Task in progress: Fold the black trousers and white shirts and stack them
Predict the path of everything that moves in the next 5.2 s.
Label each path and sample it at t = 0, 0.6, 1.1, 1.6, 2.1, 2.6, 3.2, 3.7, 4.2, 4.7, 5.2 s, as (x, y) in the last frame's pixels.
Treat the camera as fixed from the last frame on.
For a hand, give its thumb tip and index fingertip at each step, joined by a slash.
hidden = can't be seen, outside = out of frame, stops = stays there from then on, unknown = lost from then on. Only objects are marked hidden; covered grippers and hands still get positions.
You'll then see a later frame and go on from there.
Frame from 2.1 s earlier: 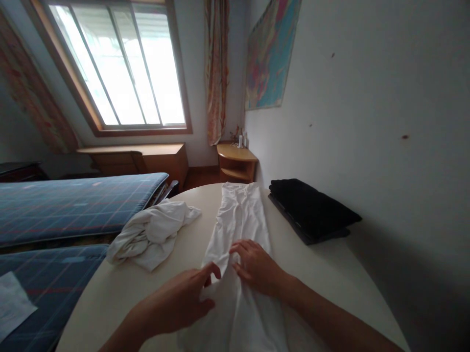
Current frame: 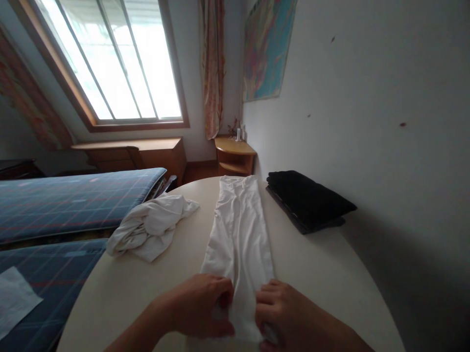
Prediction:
white shirt: (238, 246) (238, 248) (239, 247) (241, 248) (246, 250) (247, 250) (245, 251) (244, 250) stops
left hand: (227, 333)/(227, 309) outside/(226, 309) (230, 344)/(243, 314) (237, 276)/(240, 257) (244, 242)/(245, 232) (241, 239)/(248, 234) (238, 236)/(247, 235) (223, 265)/(237, 268) (230, 265)/(235, 270) (227, 267)/(234, 263) (219, 275)/(224, 272)
right hand: outside/(265, 336) (279, 348)/(273, 341) (284, 345)/(273, 346) outside/(270, 343) outside/(271, 340) (279, 343)/(278, 351) (270, 347)/(263, 342) outside/(242, 344) (232, 280)/(240, 286) (234, 289)/(236, 292) (234, 309)/(240, 301)

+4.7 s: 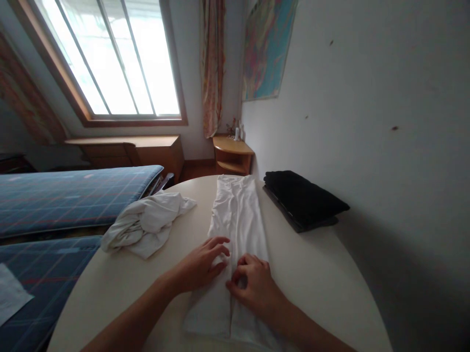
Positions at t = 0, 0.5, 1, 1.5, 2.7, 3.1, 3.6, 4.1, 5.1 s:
white shirt: (237, 246) (237, 247) (236, 254) (237, 254) (237, 256) (236, 257) (238, 257) (241, 257) (245, 257)
left hand: (223, 263)/(229, 259) (215, 271)/(220, 268) (213, 246)/(217, 237) (213, 249)/(218, 226) unknown
right hand: (229, 285)/(231, 287) (229, 304)/(235, 296) (241, 258)/(246, 266) (231, 226)/(233, 227) (237, 275)/(241, 270) (243, 274)/(244, 276) (246, 293)/(248, 284) (253, 319)/(244, 325) outside

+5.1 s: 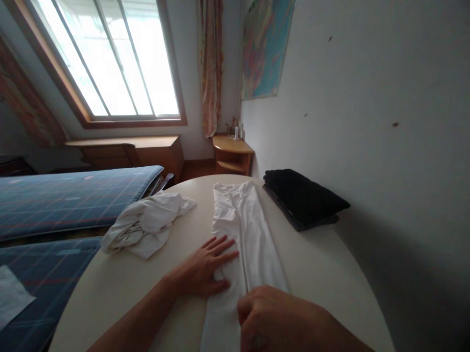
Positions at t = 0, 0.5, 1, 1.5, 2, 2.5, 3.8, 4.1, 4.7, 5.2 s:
white shirt: (245, 256) (247, 255) (249, 261) (247, 254) (245, 247) (246, 246) (248, 249) (249, 256) (241, 243) (243, 248)
left hand: (224, 287)/(241, 254) (229, 294)/(246, 260) (235, 299)/(251, 262) unknown
right hand: outside outside outside/(266, 351) (227, 195)/(231, 197) (230, 188)/(231, 190) (231, 191)/(228, 190) (216, 200)/(216, 193) (223, 225)/(221, 214) (225, 203)/(226, 195) (229, 218)/(228, 206)

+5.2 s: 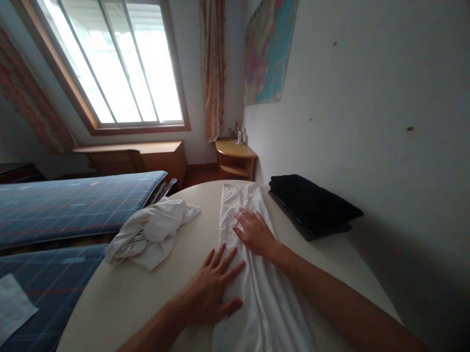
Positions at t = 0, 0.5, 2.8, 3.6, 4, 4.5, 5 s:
white shirt: (251, 260) (248, 264) (264, 302) (253, 251) (253, 249) (252, 250) (256, 297)
left hand: (239, 305)/(247, 264) (241, 294)/(247, 259) outside (235, 210)/(236, 210) (238, 275)/(242, 262) (231, 306)/(233, 309) outside
right hand: (235, 228)/(233, 214) (248, 261)/(247, 240) outside (260, 218)/(258, 216) (271, 272)/(264, 255) (284, 310)/(280, 314) unknown

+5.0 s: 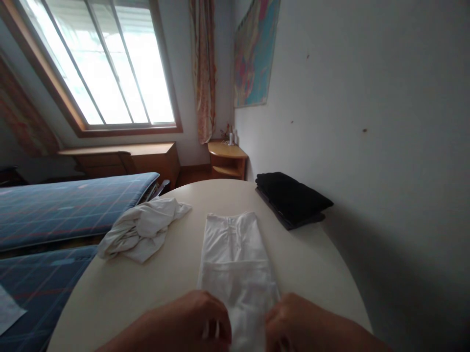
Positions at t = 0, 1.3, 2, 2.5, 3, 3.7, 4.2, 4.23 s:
white shirt: (237, 276) (236, 278) (238, 275) (236, 263) (236, 265) (235, 260) (233, 247) (233, 245)
left hand: (217, 346)/(223, 350) (223, 275)/(230, 271) (222, 247)/(227, 243) (222, 215)/(224, 210) (214, 220)/(214, 210) (217, 230)/(218, 218) stops

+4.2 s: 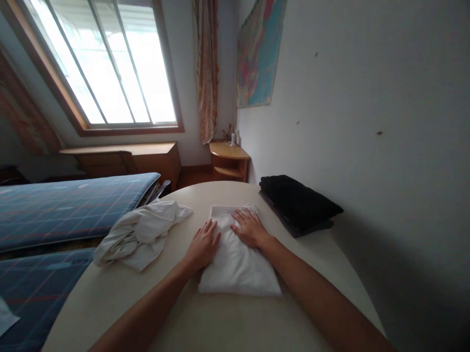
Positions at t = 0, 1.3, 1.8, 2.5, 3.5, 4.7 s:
white shirt: (236, 252) (238, 239) (238, 240) (238, 242) (240, 282) (240, 287)
left hand: (219, 234)/(218, 224) (206, 266)/(209, 261) (207, 265)/(207, 265) (218, 280)/(230, 269) (229, 330)/(233, 334) (216, 238)/(213, 231)
right hand: (231, 226)/(232, 214) (271, 266)/(276, 271) (271, 261)/(271, 257) (250, 291)/(238, 268) (256, 351)/(256, 346) (253, 234)/(254, 227)

